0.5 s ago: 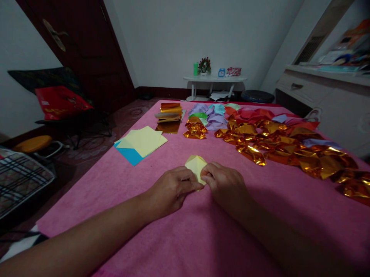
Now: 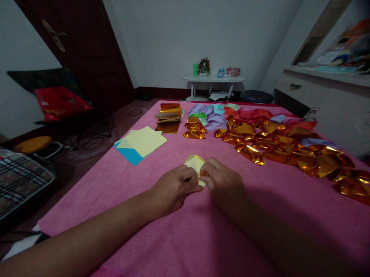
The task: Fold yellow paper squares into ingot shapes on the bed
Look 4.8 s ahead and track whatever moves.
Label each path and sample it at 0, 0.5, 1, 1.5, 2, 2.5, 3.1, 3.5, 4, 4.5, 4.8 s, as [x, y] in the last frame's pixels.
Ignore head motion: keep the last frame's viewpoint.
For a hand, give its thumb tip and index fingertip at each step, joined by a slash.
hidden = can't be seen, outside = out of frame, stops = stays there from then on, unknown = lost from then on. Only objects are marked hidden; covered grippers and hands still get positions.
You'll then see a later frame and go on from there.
left hand: [197, 188]/[205, 192] [192, 180]/[200, 176] [194, 178]/[197, 177] [196, 179]/[196, 175] [195, 177]/[196, 177] [195, 178]/[198, 175] [198, 179]/[201, 178] [197, 183]/[196, 184] [197, 182]/[198, 184] [194, 194]/[200, 196] [195, 197]/[203, 190]
right hand: [204, 175]/[203, 178] [209, 181]/[205, 182] [208, 181]/[206, 184] [206, 182]/[204, 180] [207, 182]/[205, 179] [207, 182]/[206, 179] [206, 183]/[207, 183] [206, 183]/[207, 184] [206, 182]/[206, 182] [208, 179]/[207, 182] [210, 177]/[211, 180]

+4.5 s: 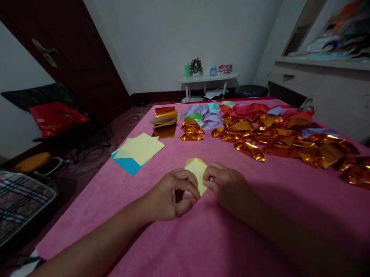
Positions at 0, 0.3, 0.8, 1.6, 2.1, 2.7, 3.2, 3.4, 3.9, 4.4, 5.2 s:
left hand: [196, 200]/[202, 202] [197, 203]/[204, 195] [197, 203]/[204, 198] [198, 203]/[208, 199] [197, 202]/[211, 193] [197, 203]/[210, 194] [194, 184]/[198, 187] [196, 184]/[196, 182] [198, 182]/[195, 182] [193, 185]/[202, 186] [194, 184]/[200, 188]
right hand: [209, 182]/[208, 186] [211, 180]/[212, 183] [207, 178]/[206, 182] [206, 177]/[204, 179] [208, 176]/[203, 179] [207, 182]/[203, 187] [210, 184]/[206, 184] [210, 184]/[206, 185] [209, 183]/[206, 180] stops

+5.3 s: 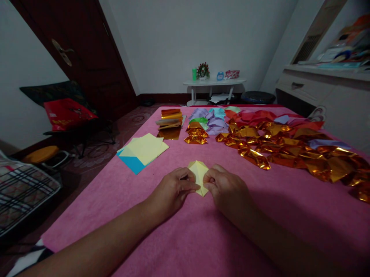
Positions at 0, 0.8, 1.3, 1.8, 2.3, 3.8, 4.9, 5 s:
folded yellow paper ingot: [199, 176] [198, 174] [216, 210] [216, 214] [218, 209] [211, 198] [203, 168] [202, 168]
left hand: [196, 187]/[203, 192] [184, 190]/[194, 193] [197, 202]/[204, 203] [215, 251]/[213, 223] [209, 215]/[210, 213] [202, 202]/[196, 207] [200, 170]/[198, 165] [200, 170]/[199, 170]
right hand: [211, 183]/[208, 185] [207, 194]/[201, 195] [236, 211]/[221, 206] [244, 215]/[226, 213] [242, 214]/[226, 213] [221, 190]/[226, 198] [215, 169]/[216, 172] [214, 170]/[215, 172]

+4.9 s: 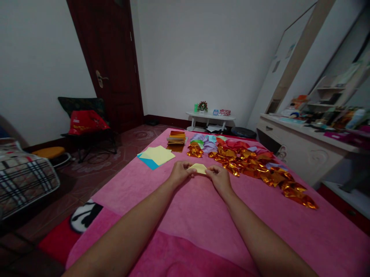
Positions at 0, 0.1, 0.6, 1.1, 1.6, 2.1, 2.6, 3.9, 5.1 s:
folded yellow paper ingot: [199, 168] [199, 168] [201, 170] [203, 167] [202, 168] [201, 168] [201, 168] [200, 168] [258, 170]
left hand: [197, 169]/[196, 167] [198, 168]/[197, 170] [196, 163]/[192, 172] [202, 168]/[202, 163] [200, 172]/[202, 163] [196, 167]/[198, 168] [195, 166]/[194, 169] [194, 162]/[193, 171] [194, 162]/[193, 169]
right hand: [206, 170]/[207, 172] [206, 169]/[206, 172] [207, 168]/[206, 175] [210, 167]/[207, 165] [209, 167]/[205, 166] [205, 168]/[202, 167] [209, 168]/[204, 170] [210, 167]/[209, 173] [269, 173]/[268, 181]

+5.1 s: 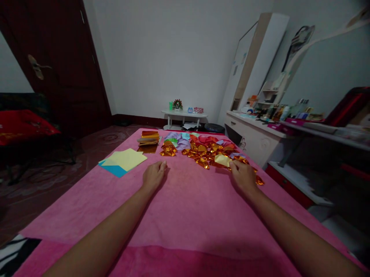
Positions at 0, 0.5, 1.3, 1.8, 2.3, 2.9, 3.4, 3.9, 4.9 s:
folded yellow paper ingot: [223, 161] [234, 175] stops
yellow paper square: [127, 158] [127, 158] [129, 158] [129, 158] [165, 184] [165, 182] [166, 183] [169, 151] [166, 161]
left hand: [166, 162]/[166, 169] [167, 164]/[167, 170] [143, 163]/[131, 157] [134, 159]/[137, 157] [159, 193]/[172, 192] [158, 188]/[156, 189] [162, 193]/[160, 189] [165, 161]/[169, 161] [165, 161]/[165, 168]
right hand: [230, 163]/[230, 170] [197, 165]/[196, 166] [172, 173]/[170, 174] [173, 173]/[171, 173] [186, 184]/[179, 177] [178, 182]/[181, 188] [178, 186]/[181, 189] [177, 152]/[175, 153] [173, 160]/[172, 164]

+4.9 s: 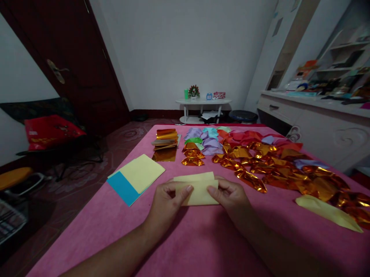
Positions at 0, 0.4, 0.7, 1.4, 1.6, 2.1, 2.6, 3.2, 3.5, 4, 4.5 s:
yellow paper square: [197, 190] [199, 189] [201, 188] [205, 192] [206, 193] [209, 193] [208, 192] [207, 194] [202, 202] [202, 203] [212, 205]
left hand: [193, 188]/[193, 197] [188, 182]/[189, 189] [186, 181]/[188, 188] [188, 184]/[189, 188] [188, 184]/[188, 190] [190, 187]/[189, 190] [189, 187]/[188, 188] [190, 187]/[185, 190] [185, 190]/[180, 191] [186, 194]/[192, 193] [209, 194]/[202, 194]
right hand: [208, 186]/[205, 191] [213, 182]/[214, 190] [214, 181]/[219, 189] [216, 179]/[221, 186] [218, 178]/[222, 185] [220, 177]/[225, 182] [221, 176]/[225, 182] [219, 177]/[224, 185] [213, 184]/[224, 193] [213, 189]/[218, 195] [214, 189]/[219, 195]

